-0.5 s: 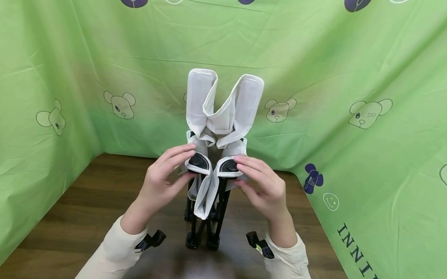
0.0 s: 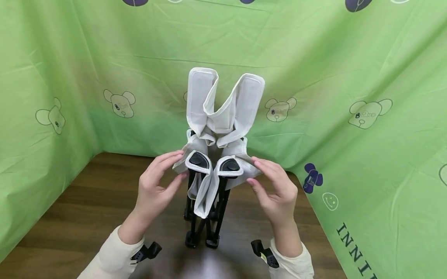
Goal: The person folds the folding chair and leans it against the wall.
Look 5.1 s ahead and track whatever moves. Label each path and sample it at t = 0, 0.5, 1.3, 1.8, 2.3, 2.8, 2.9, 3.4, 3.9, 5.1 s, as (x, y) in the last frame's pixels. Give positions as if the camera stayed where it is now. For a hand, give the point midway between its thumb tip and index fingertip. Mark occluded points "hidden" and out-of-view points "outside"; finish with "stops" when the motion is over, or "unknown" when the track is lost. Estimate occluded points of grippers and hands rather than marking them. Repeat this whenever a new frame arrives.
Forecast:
white folding chair with black legs: (215, 152) (215, 152) (215, 152) (215, 152) (215, 151) (215, 151) (215, 151) (215, 151) (215, 150) (213, 141)
left hand: (194, 165) (185, 176) (193, 196) (200, 208) (205, 215) (207, 214) (208, 214) (208, 214) (208, 214) (208, 201)
right hand: (264, 171) (276, 171) (260, 190) (245, 199) (233, 212) (230, 216) (230, 217) (230, 217) (231, 216) (229, 204)

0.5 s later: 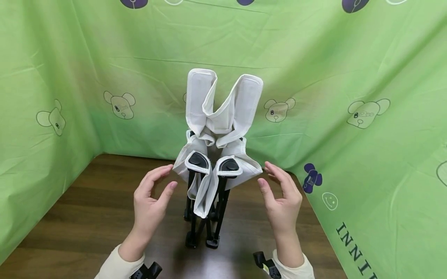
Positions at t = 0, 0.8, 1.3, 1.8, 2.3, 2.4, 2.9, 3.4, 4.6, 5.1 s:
white folding chair with black legs: (214, 153) (214, 153) (214, 153) (214, 151) (214, 151) (214, 152) (214, 151) (214, 150) (212, 142) (212, 141)
left hand: (185, 176) (193, 196) (200, 208) (205, 215) (207, 214) (207, 215) (208, 215) (208, 214) (208, 202) (208, 201)
right hand: (275, 170) (260, 190) (244, 200) (233, 212) (230, 216) (230, 217) (230, 217) (231, 216) (229, 204) (229, 204)

